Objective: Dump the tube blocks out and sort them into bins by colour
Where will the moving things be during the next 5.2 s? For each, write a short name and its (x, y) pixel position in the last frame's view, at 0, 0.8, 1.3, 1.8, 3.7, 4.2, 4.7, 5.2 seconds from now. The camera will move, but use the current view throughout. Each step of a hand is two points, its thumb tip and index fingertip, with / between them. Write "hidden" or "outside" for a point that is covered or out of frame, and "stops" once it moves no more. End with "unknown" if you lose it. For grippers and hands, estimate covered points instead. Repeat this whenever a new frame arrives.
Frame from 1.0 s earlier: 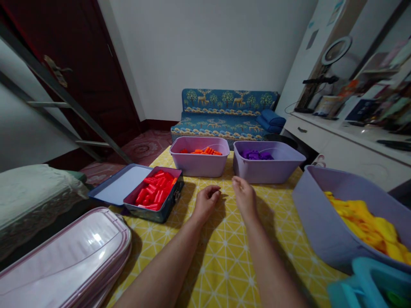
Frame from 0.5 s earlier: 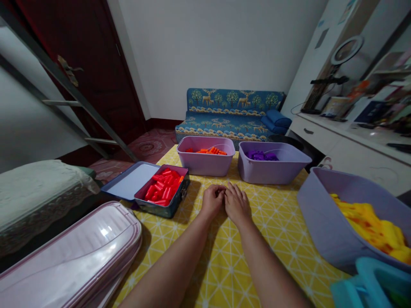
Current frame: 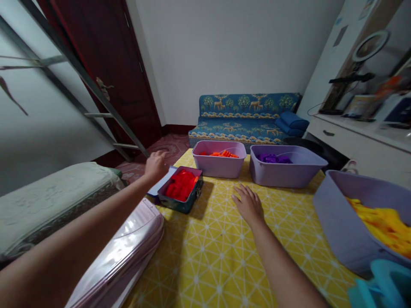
pink plastic lid: (122, 248) (122, 248) (122, 248) (122, 248) (122, 248) (98, 264) (103, 262) (84, 290)
left hand: (171, 166)/(172, 157) (193, 198)/(190, 179) (194, 212)/(194, 185) (158, 192)/(159, 185) (121, 251)/(128, 211) (97, 232)/(96, 228) (102, 227)/(107, 227) unknown
right hand: (234, 196)/(235, 188) (235, 196)/(235, 189) (235, 196)/(235, 190) (236, 196)/(235, 190) (236, 196)/(235, 192) (214, 208)/(209, 202) (171, 251)/(164, 233) (170, 250)/(159, 233)

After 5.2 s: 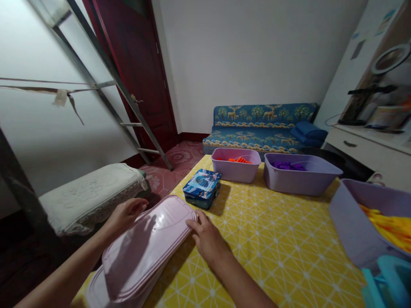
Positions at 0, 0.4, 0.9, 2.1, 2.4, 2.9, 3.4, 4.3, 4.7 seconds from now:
pink plastic lid: (149, 244) (147, 242) (148, 236) (261, 248) (262, 248) (267, 242) (268, 236) (244, 202) (237, 161)
clear lid with blue handle: hidden hidden hidden (224, 263) (251, 228) stops
right hand: (196, 236)/(187, 221) (185, 234)/(184, 233) (178, 245)/(180, 245) (245, 274)/(240, 273) (245, 274)/(239, 273) (294, 269)/(295, 250) unknown

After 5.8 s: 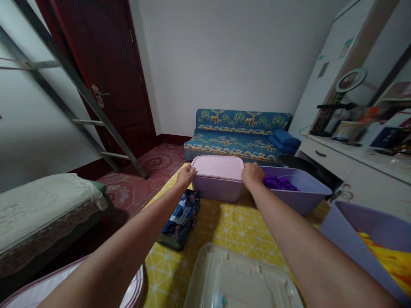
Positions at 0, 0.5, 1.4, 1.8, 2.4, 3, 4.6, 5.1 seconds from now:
clear lid with blue handle: (241, 282) (241, 282) (241, 282) (241, 282) outside outside hidden hidden
left hand: (194, 169)/(195, 172) (194, 173)/(195, 172) (194, 167)/(193, 167) (198, 178)/(196, 172) (194, 298)/(198, 262) (177, 301)/(182, 269) outside outside
right hand: (247, 170)/(244, 169) (246, 173)/(248, 172) (252, 173)/(248, 170) (259, 206)/(254, 200) outside/(300, 303) outside unknown

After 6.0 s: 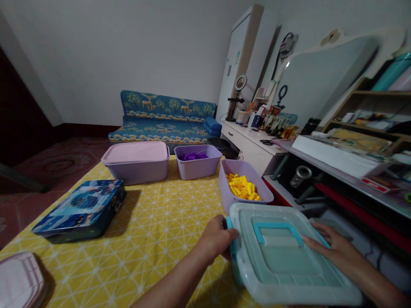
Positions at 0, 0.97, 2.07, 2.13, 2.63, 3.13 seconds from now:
clear lid with blue handle: (286, 251) (286, 245) (280, 241) (274, 238) (238, 216) (238, 216)
pale pink plastic lid: (18, 281) (18, 281) (18, 281) (18, 281) outside outside
left hand: (237, 232)/(231, 228) (233, 230)/(232, 234) (235, 234)/(229, 237) (230, 240)/(226, 241) outside outside
right hand: (305, 232)/(308, 221) (259, 307)/(240, 252) (253, 279)/(239, 244) (246, 279)/(230, 254) outside outside/(123, 273)

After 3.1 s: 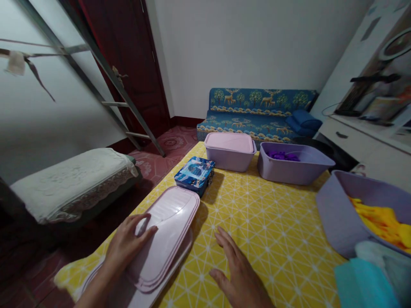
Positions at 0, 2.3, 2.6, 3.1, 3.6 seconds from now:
pale pink plastic lid: (164, 233) (300, 146) (298, 148) (299, 147) (294, 152)
left hand: (154, 226)/(149, 215) (273, 152)/(269, 157) stops
right hand: (220, 269)/(216, 235) (327, 155)/(329, 158) (327, 158)/(331, 162) (325, 158)/(329, 166) (322, 158)/(327, 163)

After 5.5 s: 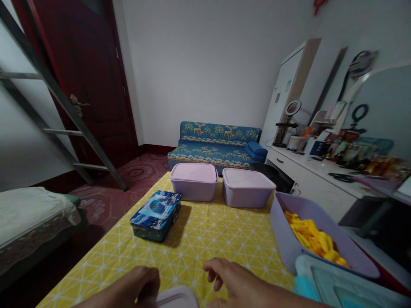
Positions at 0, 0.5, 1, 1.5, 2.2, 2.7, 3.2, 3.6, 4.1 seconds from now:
large pale pink plastic lid: (173, 299) (244, 237) (334, 237) (317, 214) (320, 231) (316, 229) stops
left hand: (150, 299)/(149, 293) (215, 192)/(212, 186) (294, 224)/(292, 227) (293, 216)/(295, 220) (289, 218)/(285, 224) (289, 220)/(288, 222) (292, 220)/(288, 223) (292, 221)/(288, 221) (293, 222)/(285, 217)
right hand: outside/(201, 273) (282, 195)/(276, 189) (335, 188)/(331, 190) unknown

